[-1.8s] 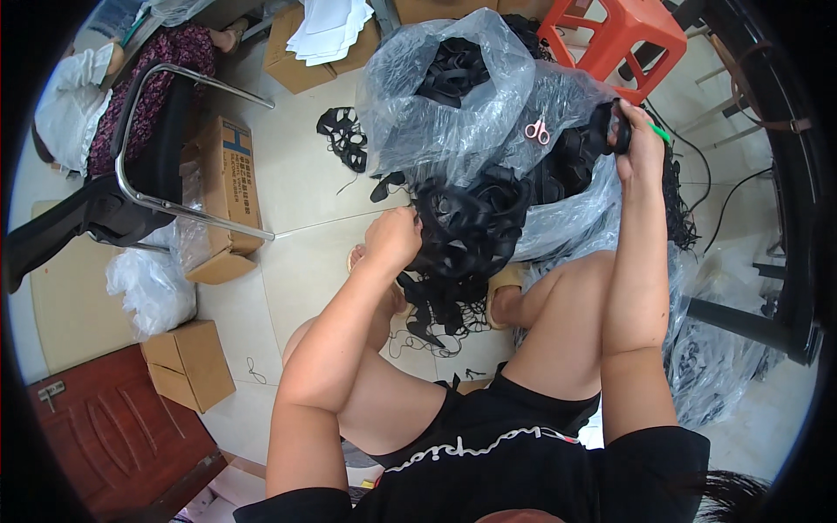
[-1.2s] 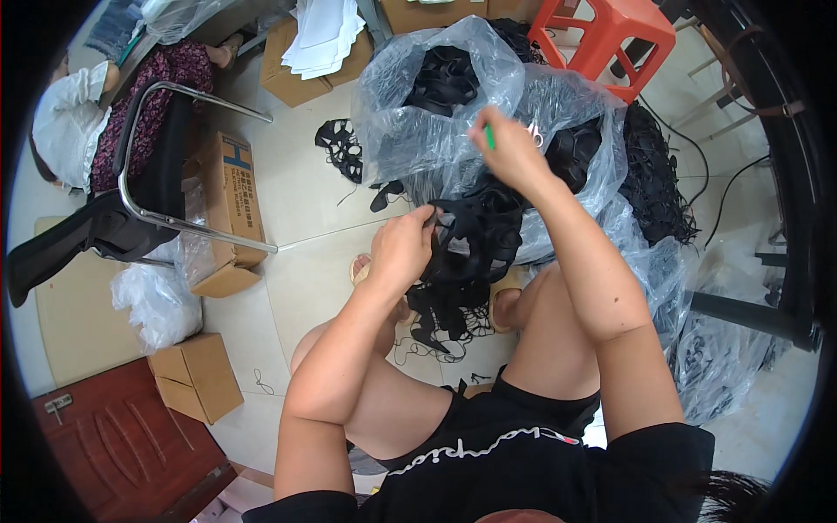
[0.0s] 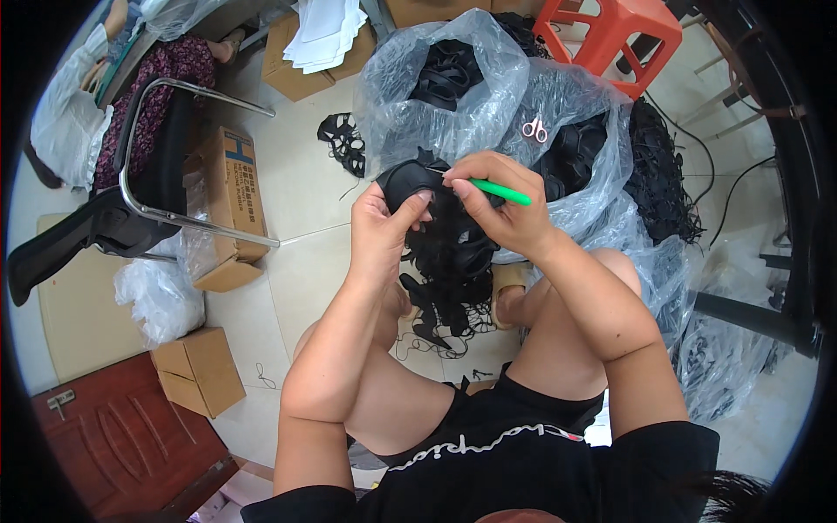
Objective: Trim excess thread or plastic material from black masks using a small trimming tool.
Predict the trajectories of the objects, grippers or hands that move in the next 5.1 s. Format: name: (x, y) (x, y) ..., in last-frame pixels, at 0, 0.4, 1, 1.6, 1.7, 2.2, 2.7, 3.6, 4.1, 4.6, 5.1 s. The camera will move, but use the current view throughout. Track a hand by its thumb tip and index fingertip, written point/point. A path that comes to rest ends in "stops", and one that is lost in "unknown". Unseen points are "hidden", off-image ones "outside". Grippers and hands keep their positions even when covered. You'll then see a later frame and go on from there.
green-handled trimming tool: (492, 188) (483, 202) (540, 114) (531, 147) (533, 147) (582, 107) (538, 121) (564, 242) (556, 247) (556, 246) (480, 207)
small pink scissors: (535, 127) (535, 127) (535, 127) (535, 127) (535, 127) (535, 127) (535, 165) (529, 246) (525, 254) (527, 250) (464, 218)
bunch of black masks: (447, 222) (440, 224) (462, 228) (462, 214) (464, 214) (470, 220) (457, 231) (474, 258) (475, 265) (477, 263) (459, 255)
left hand: (427, 192)/(420, 182) (425, 193)/(424, 189) (434, 235)/(445, 149) (385, 166)/(424, 147) (388, 168)/(431, 150) (440, 192)/(447, 158) (434, 201)/(460, 208) (467, 227)/(487, 250) (473, 232)/(501, 244) (472, 232)/(497, 249) (452, 212)/(463, 208)
right hand: (461, 180)/(456, 174) (451, 194)/(455, 180) (514, 112)/(498, 125) (486, 144)/(500, 138) (488, 143)/(502, 138) (576, 104)/(576, 109) (537, 123)/(548, 125) (565, 261)/(539, 237) (559, 265)/(530, 244) (560, 261)/(532, 240) (472, 226)/(467, 202)

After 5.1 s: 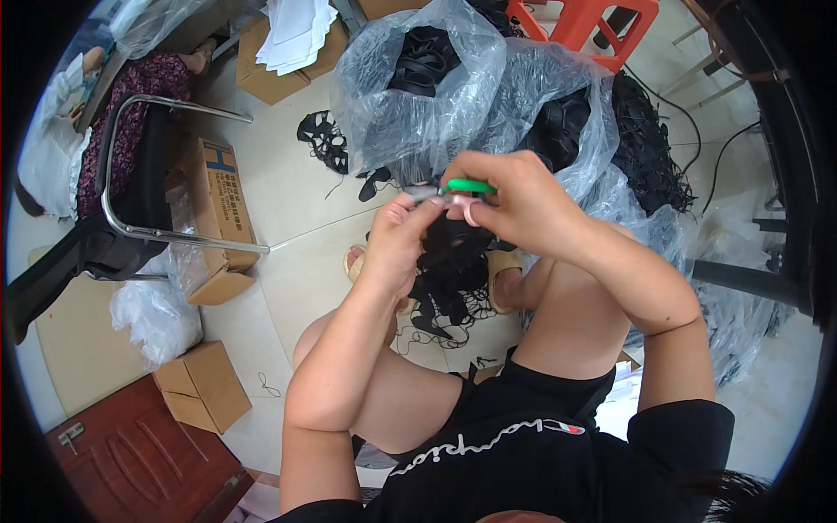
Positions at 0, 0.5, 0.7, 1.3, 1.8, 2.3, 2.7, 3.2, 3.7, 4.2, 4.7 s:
green-handled trimming tool: (469, 187) (587, 60) (550, 72) (484, 162) (615, 61) (587, 16) (480, 36) (511, 127) (503, 130) (465, 148) (489, 92)
small pink scissors: (454, 201) (587, 71) (534, 77) (473, 177) (610, 61) (586, 24) (471, 44) (502, 139) (496, 134) hidden hidden
bunch of black masks: (452, 239) (465, 208) (483, 213) (457, 219) (473, 207) (453, 213) (450, 206) (438, 210) (431, 198) (425, 198) (442, 160)
black mask piece: hidden (535, 129) (504, 142) (518, 128) (531, 116) (551, 65) hidden hidden hidden hidden hidden
left hand: (441, 196)/(452, 191) (444, 191)/(461, 179) (483, 213)/(476, 207) (456, 195)/(448, 185) (454, 199)/(454, 188) (426, 186)/(427, 181) (411, 175)/(412, 170) (374, 175)/(379, 169) (348, 167)/(355, 155) (337, 166)/(344, 153) (291, 207)/(276, 222)
right hand: (463, 208)/(455, 184) (561, 77)/(558, 65) (513, 71)/(520, 61) (473, 172)/(479, 161) (579, 59)/(579, 61) (561, 27)/(561, 30) (457, 45)/(493, 31) (490, 145)/(506, 147) (491, 134)/(501, 138) (468, 160)/(464, 148) (478, 111)/(482, 92)

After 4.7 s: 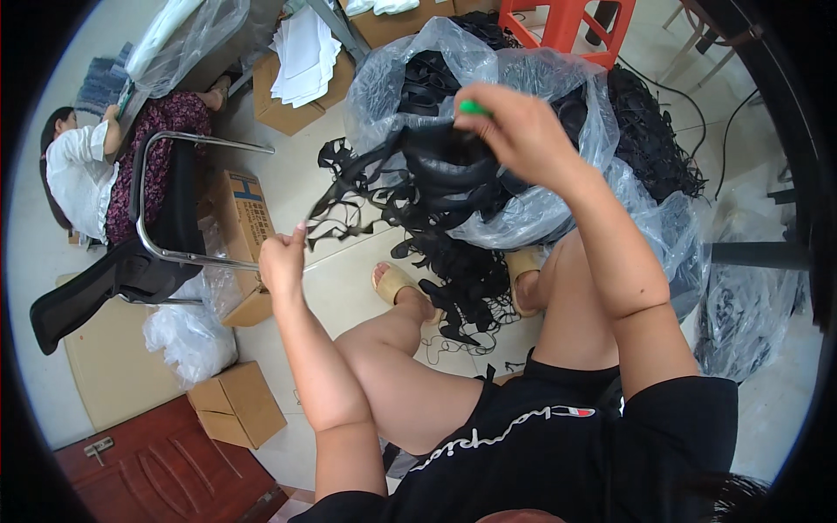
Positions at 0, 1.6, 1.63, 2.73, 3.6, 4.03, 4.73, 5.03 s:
green-handled trimming tool: (471, 107) (471, 167) (470, 171) (462, 146) (513, 146) (522, 132) (497, 229) (498, 230)
small pink scissors: hidden (504, 139) (504, 139) (504, 139) (508, 150) (508, 132) (460, 224) (462, 224)
bunch of black masks: (445, 173) (426, 203) (426, 203) (440, 219) (431, 228) (435, 228) (422, 231) (423, 231)
left hand: (317, 226)/(303, 241) (398, 182)/(407, 176) (398, 183)/(406, 176) (387, 204)/(413, 192) (433, 213)/(422, 205) (427, 212)/(427, 195) (424, 215)/(418, 190) (423, 216)/(415, 191)
right hand: (464, 124)/(465, 108) (439, 175)/(439, 162) (438, 177)/(437, 163) (433, 163)/(427, 164) (514, 147)/(526, 148) (501, 133)/(510, 134) (470, 239)/(459, 223) (472, 239)/(462, 223)

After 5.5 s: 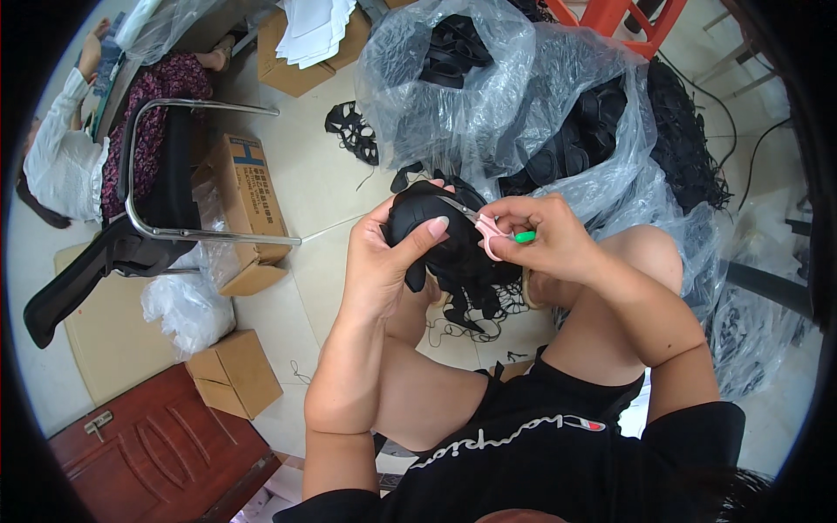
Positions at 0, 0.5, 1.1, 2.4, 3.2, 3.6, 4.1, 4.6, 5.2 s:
green-handled trimming tool: (523, 237) (559, 208) (511, 184) (583, 128) (525, 166) (599, 133) (516, 164) (550, 161) (548, 197)
small pink scissors: (483, 225) (524, 216) (496, 201) (573, 137) (512, 179) (594, 117) (504, 176) (546, 148) (550, 170)
bunch of black masks: (442, 234) (453, 239) (465, 239) (474, 202) (472, 216) (483, 202) (455, 197) (467, 182) (463, 172)
left hand: (447, 221)/(439, 187) (457, 242)/(452, 208) (468, 235)/(456, 212) (347, 182)/(389, 157) (487, 240)/(490, 217) (448, 223)/(455, 210) (445, 190)/(421, 199) (332, 181)/(330, 188) (458, 194)/(445, 177)
right hand: (493, 243)/(483, 220) (528, 227)/(516, 206) (479, 213)/(480, 185) (539, 155)/(547, 133) (481, 194)/(496, 178) (576, 90)/(562, 106) (472, 196)/(491, 177) (513, 144)/(526, 150) (514, 161)/(528, 173)

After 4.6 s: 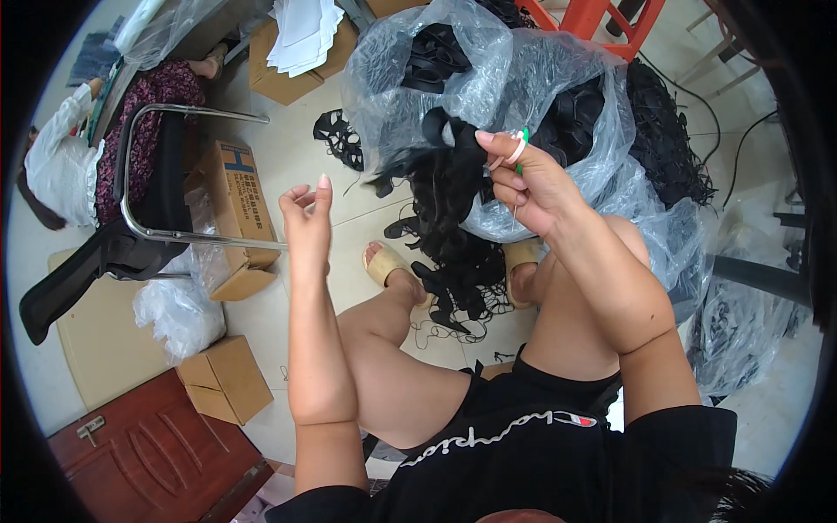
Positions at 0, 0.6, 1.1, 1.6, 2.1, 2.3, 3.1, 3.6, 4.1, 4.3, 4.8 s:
green-handled trimming tool: (521, 154) (517, 186) (498, 175) (500, 215) (490, 215) (488, 213) (500, 206) (476, 197) (549, 120) (594, 125) (508, 23)
small pink scissors: (517, 143) (516, 161) (490, 177) (481, 219) (474, 215) (472, 212) (494, 219) (473, 220) (542, 133) (597, 113) (495, 27)
bunch of black masks: (442, 177) (438, 167) (417, 208) (413, 237) (420, 231) (422, 232) (426, 242) (441, 251) (392, 225) (358, 223) (382, 195)
black mask piece: hidden hidden hidden hidden hidden hidden hidden hidden (474, 164) (541, 124) (434, 48)
left hand: (318, 181)/(316, 188) (435, 189)/(423, 174) (392, 188)/(410, 185) (422, 225)/(415, 200) (430, 223)/(423, 203) (435, 225)/(429, 207) (435, 234)/(431, 221) (435, 212)/(440, 231) (312, 193)/(334, 183) (267, 208)/(284, 197) (359, 196)/(336, 165)
right hand: (484, 140)/(498, 146) (483, 153)/(498, 165) (457, 185)/(471, 190) (476, 264)/(477, 243) (487, 235)/(484, 222) (482, 233)/(485, 222) (494, 235)/(487, 209) (444, 245)/(451, 208) (503, 136)/(512, 122) (583, 82)/(580, 89) (468, 29)/(490, 38)

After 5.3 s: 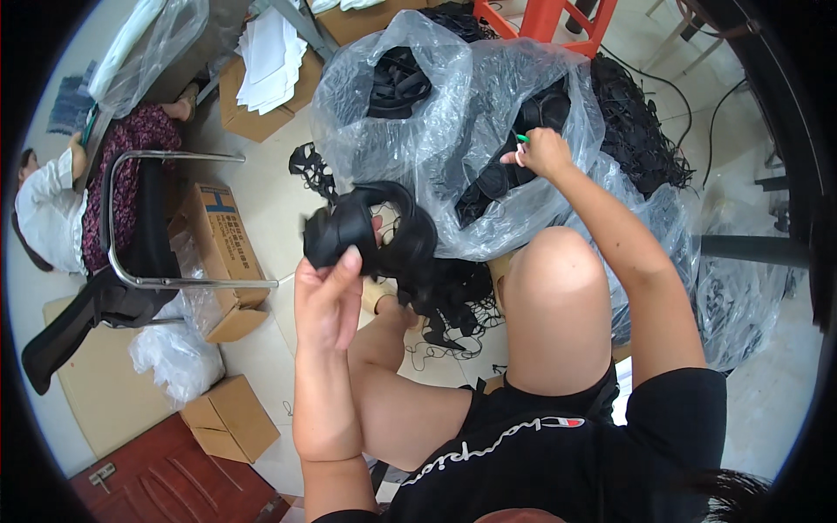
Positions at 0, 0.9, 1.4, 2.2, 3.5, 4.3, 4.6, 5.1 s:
green-handled trimming tool: (521, 139) (528, 146) (441, 205) (429, 165) (507, 108) (503, 123) (558, 102) (469, 140)
small pink scissors: (519, 153) (522, 172) (522, 172) (522, 172) (522, 172) (522, 172) (522, 172) hidden
bunch of black masks: (375, 233) (400, 229) (375, 266) (387, 266) (411, 253) (417, 236) (430, 254) (396, 222)
left hand: (348, 251)/(350, 213) (373, 221)/(379, 211) (338, 221)/(358, 205) (346, 239)/(375, 238) (429, 268)/(422, 230) (417, 246)/(425, 248) (424, 297)/(417, 296) (408, 245)/(341, 220)
right hand: (506, 159)/(534, 153) (516, 155)/(521, 166) (398, 218)/(391, 202) (398, 188)/(399, 181) (470, 97)/(472, 96) (444, 118)/(466, 123) (497, 77)/(491, 84) (421, 141)/(437, 137)

